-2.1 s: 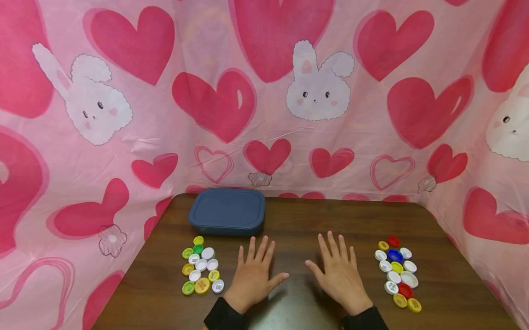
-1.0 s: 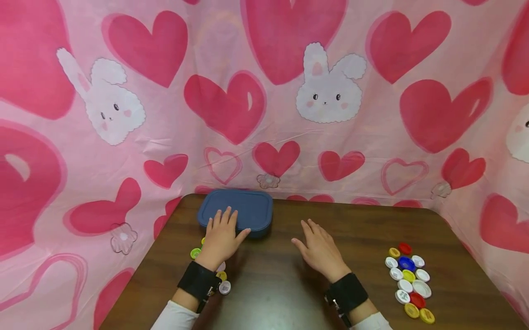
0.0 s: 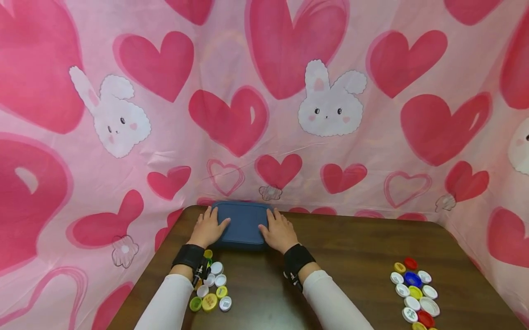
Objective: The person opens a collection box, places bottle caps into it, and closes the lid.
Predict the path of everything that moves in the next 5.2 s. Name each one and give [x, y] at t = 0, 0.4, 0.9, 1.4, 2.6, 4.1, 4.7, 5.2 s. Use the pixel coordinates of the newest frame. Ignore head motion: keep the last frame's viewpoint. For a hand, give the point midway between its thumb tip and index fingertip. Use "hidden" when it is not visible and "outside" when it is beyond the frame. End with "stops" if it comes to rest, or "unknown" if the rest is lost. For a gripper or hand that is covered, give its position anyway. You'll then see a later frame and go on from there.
dark blue plastic box: [241, 244] [246, 243] [265, 249] [289, 277] [305, 317] [277, 308] [276, 312] [276, 305]
dark blue box lid: [241, 222] [247, 223] [271, 229] [296, 252] [307, 285] [308, 283] [308, 285] [308, 277]
left hand: [218, 216] [226, 219] [243, 223] [258, 242] [264, 273] [261, 255] stops
right hand: [261, 220] [269, 224] [301, 227] [331, 248] [347, 277] [300, 315] [300, 320] [302, 305]

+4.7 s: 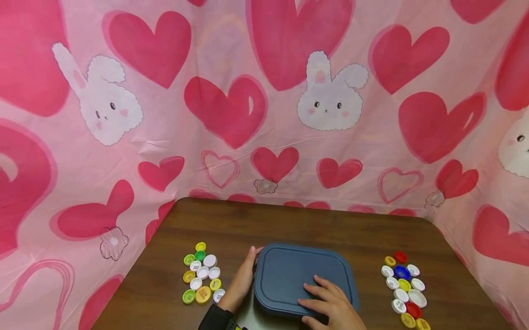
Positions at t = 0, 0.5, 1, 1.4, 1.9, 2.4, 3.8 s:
dark blue plastic box: [289, 313] [286, 304] [304, 285] stops
dark blue box lid: [305, 280] [306, 272] [329, 242] [389, 219] [391, 222] [393, 225] [390, 231]
left hand: [255, 251] [253, 252] [261, 264] stops
right hand: [296, 315] [300, 299] [346, 265] [409, 223] unknown

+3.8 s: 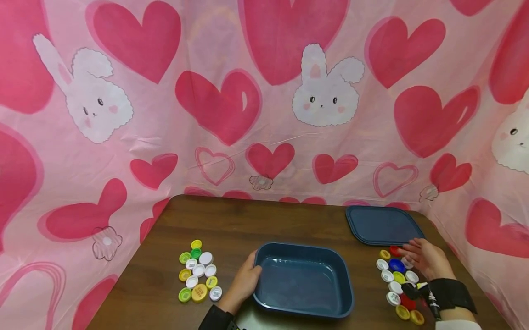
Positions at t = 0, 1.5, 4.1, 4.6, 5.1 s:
right hand: [413, 243] [392, 311] unknown

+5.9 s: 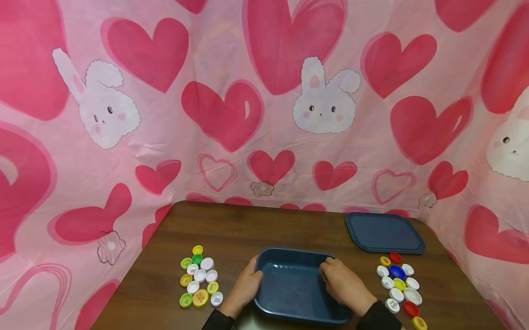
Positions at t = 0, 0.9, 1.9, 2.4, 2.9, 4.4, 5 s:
red bottle cap: [411, 309] [411, 309] hidden hidden [409, 306] [325, 296] [322, 298]

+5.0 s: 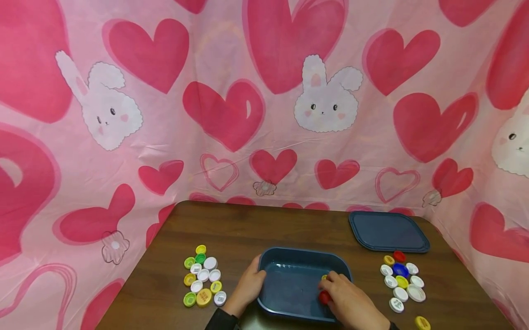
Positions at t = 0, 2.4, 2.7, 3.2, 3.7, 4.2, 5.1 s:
yellow bottle cap: [423, 323] [411, 313] [390, 296] [348, 288] [335, 302] [334, 310] [334, 310]
right hand: [320, 302] [405, 320] [384, 301] [342, 296] [330, 311] [333, 298] [382, 307]

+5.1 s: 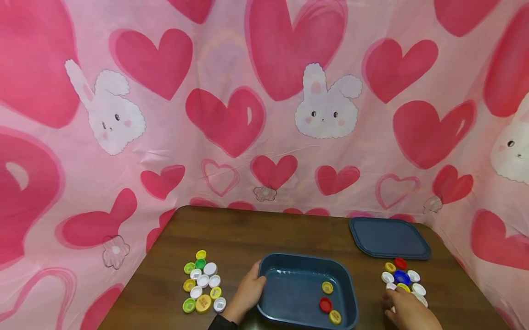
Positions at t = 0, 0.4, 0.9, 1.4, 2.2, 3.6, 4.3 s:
white bottle cap with printed code: [394, 310] [394, 310] [398, 310] [397, 309] [363, 284] [334, 297] [335, 297]
right hand: [383, 315] [386, 316] [393, 315] [393, 315] [356, 292] [332, 294] [381, 290]

